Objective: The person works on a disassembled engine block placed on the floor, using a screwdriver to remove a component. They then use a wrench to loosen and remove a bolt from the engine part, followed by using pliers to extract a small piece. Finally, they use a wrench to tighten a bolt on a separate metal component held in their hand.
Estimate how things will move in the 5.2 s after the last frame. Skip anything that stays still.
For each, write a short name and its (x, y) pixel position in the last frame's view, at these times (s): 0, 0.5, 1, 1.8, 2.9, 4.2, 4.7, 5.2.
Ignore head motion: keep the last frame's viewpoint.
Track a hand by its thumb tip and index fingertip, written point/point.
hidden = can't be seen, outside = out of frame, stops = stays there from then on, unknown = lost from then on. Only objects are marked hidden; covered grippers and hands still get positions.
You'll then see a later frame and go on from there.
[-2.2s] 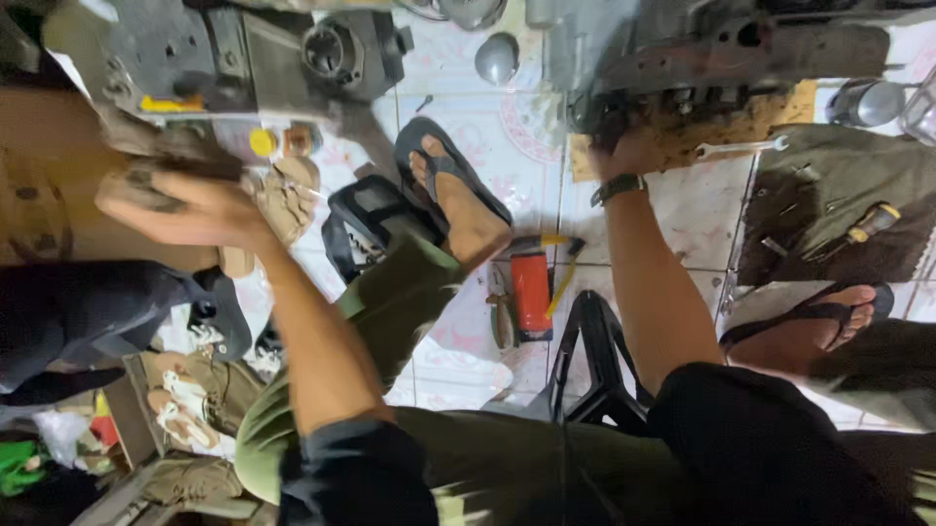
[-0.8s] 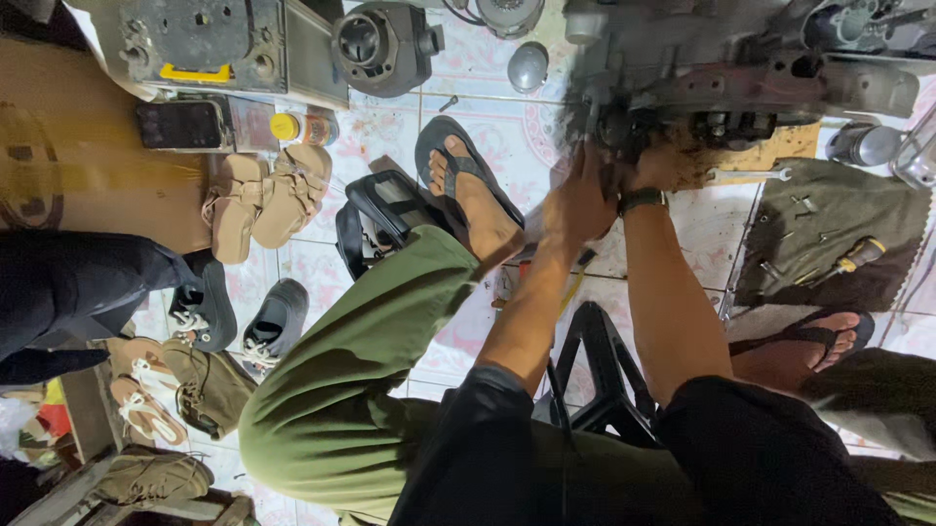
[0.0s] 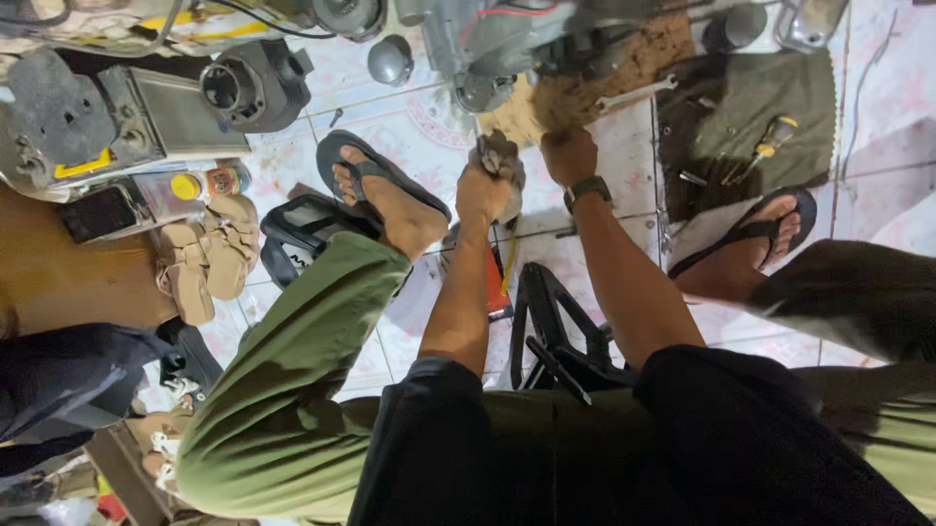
brown-grey rag: (500, 158) (509, 159) (492, 144) (428, 130) (432, 145) stops
T-handle socket wrench: hidden (581, 209) (551, 144) (513, 132) (515, 149) (516, 149) (513, 139) (510, 139)
left hand: (508, 175)/(491, 167) (518, 167)/(496, 150) (515, 156)/(467, 139) (409, 140)/(403, 147) (527, 122)/(513, 134) (532, 106)/(524, 121) (531, 106)/(523, 119) (518, 109)/(515, 122)
right hand: (544, 135)/(551, 144) (593, 152)/(592, 154) (542, 171)/(552, 168) (503, 145)/(505, 137) (492, 184)/(503, 168) (503, 153)/(504, 157) (494, 161)/(498, 154) (491, 153)/(501, 152)

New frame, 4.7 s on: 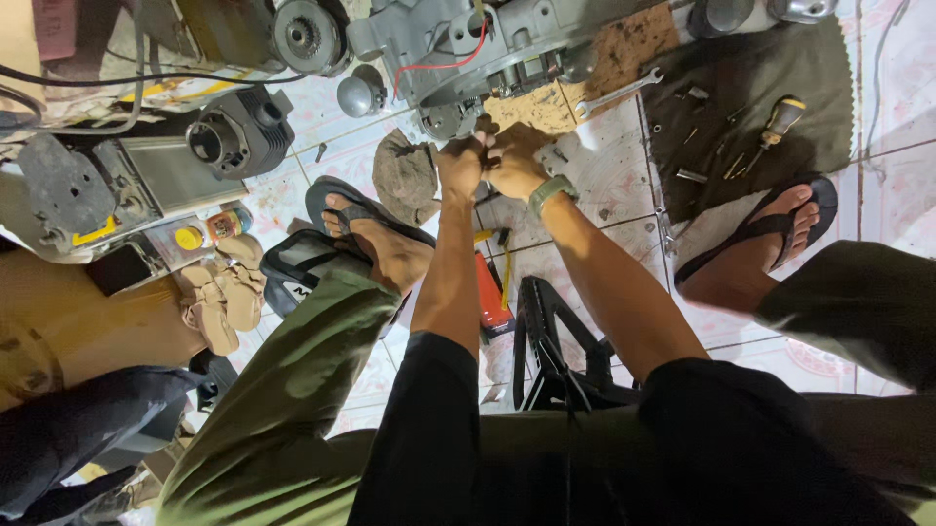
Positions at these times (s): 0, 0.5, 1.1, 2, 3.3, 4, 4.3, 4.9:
left hand: (496, 125)/(493, 136) (485, 128)/(487, 138) (480, 148)/(470, 142) (501, 128)/(493, 141) (491, 133)/(490, 148) (491, 119)/(485, 133) (493, 139)/(482, 150) (488, 129)/(486, 137)

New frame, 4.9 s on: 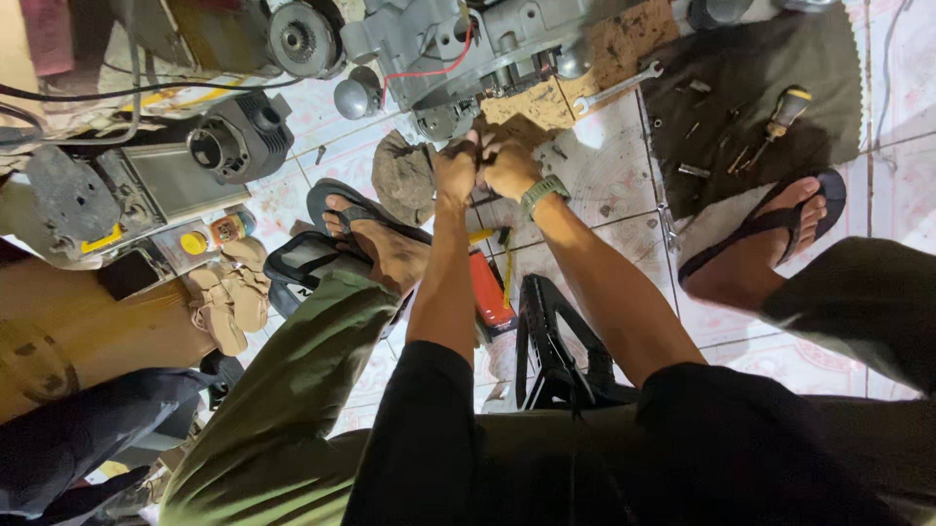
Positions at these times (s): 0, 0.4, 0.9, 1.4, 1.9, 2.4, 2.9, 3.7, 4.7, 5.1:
T-handle socket wrench: (480, 155) (484, 158) (514, 179) (562, 211) (586, 225) stops
round metal engine component with spring: (443, 120) (444, 124) (460, 145) (480, 165) (488, 176) (477, 178) (526, 196) (516, 210) (497, 233) (494, 231)
long steel bolt: hidden hidden hidden hidden hidden (562, 141) (619, 185) (602, 206) (573, 223) (573, 227)
left hand: (486, 130)/(486, 137) (457, 110)/(431, 113) (456, 146)/(439, 149) (481, 148)/(477, 158) (477, 160)/(489, 168) (471, 176)/(478, 177) (514, 201)/(517, 192) (505, 213)/(506, 209) (486, 231)/(487, 221) (487, 231)/(482, 215)
right hand: (473, 182)/(472, 170) (466, 177)/(480, 171) (501, 210)/(509, 197) (559, 232)/(557, 232) (582, 185)/(585, 189) (548, 146)/(552, 136) (618, 210)/(623, 188) (615, 227)/(618, 206) (587, 240)/(589, 226) (587, 242)/(591, 225)

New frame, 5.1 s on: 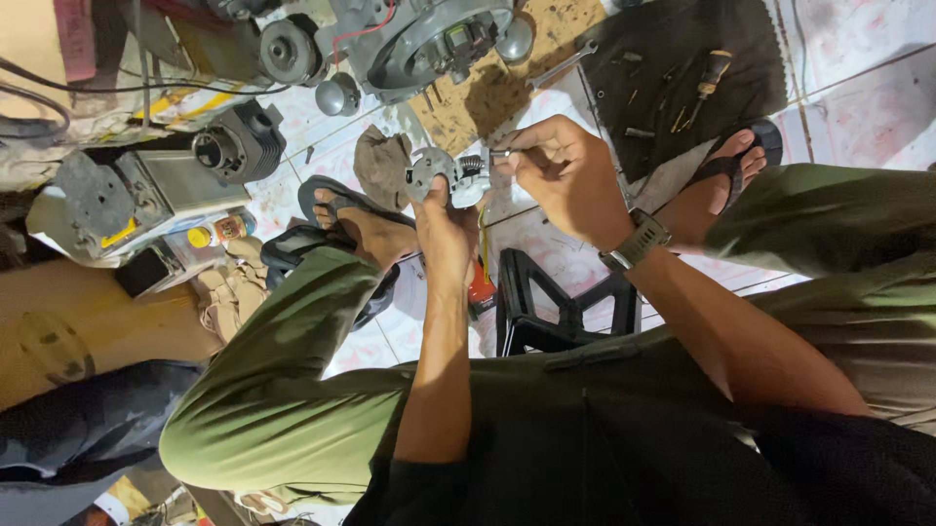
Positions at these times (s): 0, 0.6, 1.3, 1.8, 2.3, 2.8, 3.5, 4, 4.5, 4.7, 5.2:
round metal engine component with spring: (443, 175) (465, 182) (452, 177) (370, 191) (438, 143) (451, 163) (433, 162) (447, 173) (443, 173) (440, 174) (428, 182)
small silver wrench: (621, 188) (621, 188) (621, 188) (621, 188) (621, 188) (594, 169) (534, 127) (527, 146) (528, 157) (535, 162) (518, 169)
long steel bolt: (500, 153) (515, 148) (472, 156) (440, 161) (517, 122) (523, 144) (496, 122) (516, 131) (512, 128) (518, 150) (498, 141)
left hand: (436, 175)/(435, 167) (469, 178)/(449, 164) (452, 182)/(432, 158) (370, 193)/(351, 168) (435, 147)/(396, 129) (452, 157)/(430, 143) (431, 151)/(409, 145) (457, 168)/(427, 161) (459, 170)/(421, 163) (466, 179)/(422, 157) (445, 176)/(393, 177)
right hand: (514, 165)/(515, 150) (534, 155)/(539, 147) (521, 138)/(517, 203) (566, 89)/(572, 143) (706, 62)/(713, 80) (622, 181)/(630, 191) (541, 162)/(552, 151) (529, 169)/(542, 159) (541, 174)/(527, 157) (555, 157)/(546, 147) (538, 193)/(521, 154)

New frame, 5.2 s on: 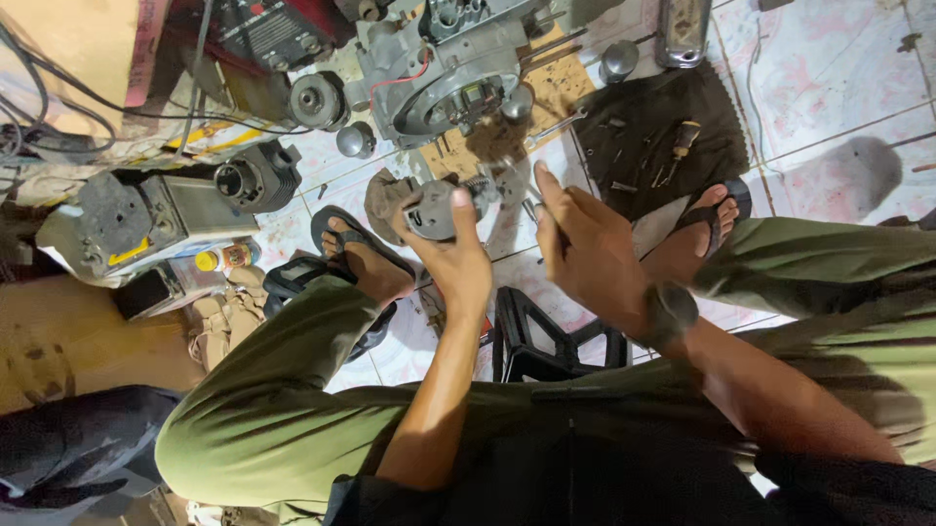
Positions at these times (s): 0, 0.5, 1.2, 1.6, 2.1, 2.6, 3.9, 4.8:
round metal engine component with spring: (448, 207) (443, 213) (455, 224) (482, 235) (484, 235) (472, 229) stops
small silver wrench: (532, 190) (518, 188) (522, 210) (573, 190) (566, 212) (541, 208) (546, 198) (548, 204)
long steel bolt: (510, 175) (493, 166) (487, 181) (515, 204) (548, 233) hidden (517, 200) hidden
left hand: (464, 201)/(416, 203) (453, 213)/(423, 206) (453, 218)/(447, 218) (482, 229)/(482, 230) (494, 226)/(475, 220) (480, 223)/(452, 221) (457, 206)/(458, 201) (480, 220)/(442, 215)
right hand: (546, 215)/(533, 181) (532, 217)/(524, 207) (536, 234)/(527, 211) (589, 151)/(590, 182) (586, 167)/(596, 172) (546, 207)/(550, 218) (577, 195)/(576, 224) (561, 221)/(556, 190)

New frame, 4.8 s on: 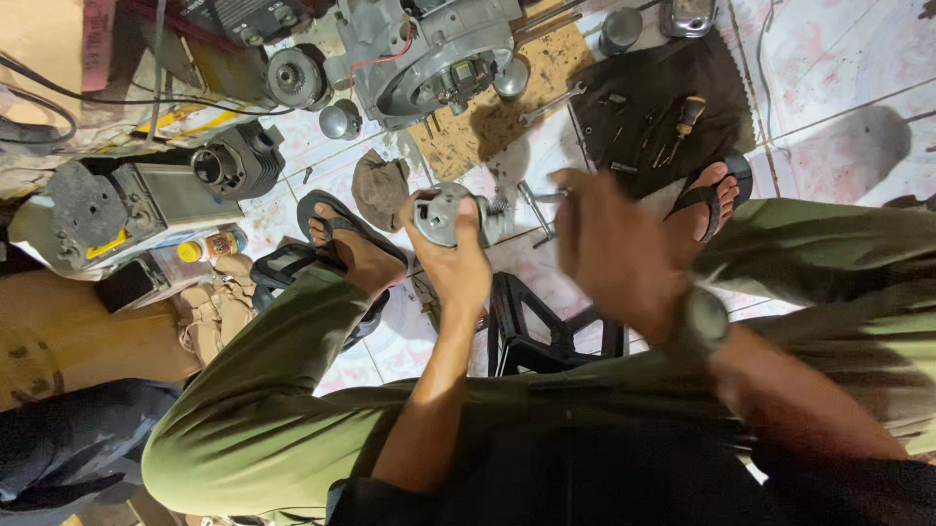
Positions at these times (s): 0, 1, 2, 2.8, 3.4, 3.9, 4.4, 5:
round metal engine component with spring: (458, 215) (449, 216) (443, 200) (458, 214) (458, 211) (457, 215) (458, 212) (466, 199)
small silver wrench: (546, 197) (519, 191) (522, 193) (531, 200) (516, 196) (511, 192) (528, 190) hidden
left hand: (473, 210)/(432, 204) (467, 213)/(422, 214) (456, 194)/(421, 198) (445, 204)/(461, 194) (444, 206)/(459, 199) (458, 217)/(437, 223) (473, 203)/(436, 213) (463, 197)/(443, 196)
right hand: (559, 215)/(555, 181) (542, 221)/(543, 185) (537, 231)/(527, 202) (557, 206)/(557, 235) (546, 215)/(544, 202) (519, 217)/(522, 220) (521, 224)/(525, 214) (649, 138)/(659, 146)

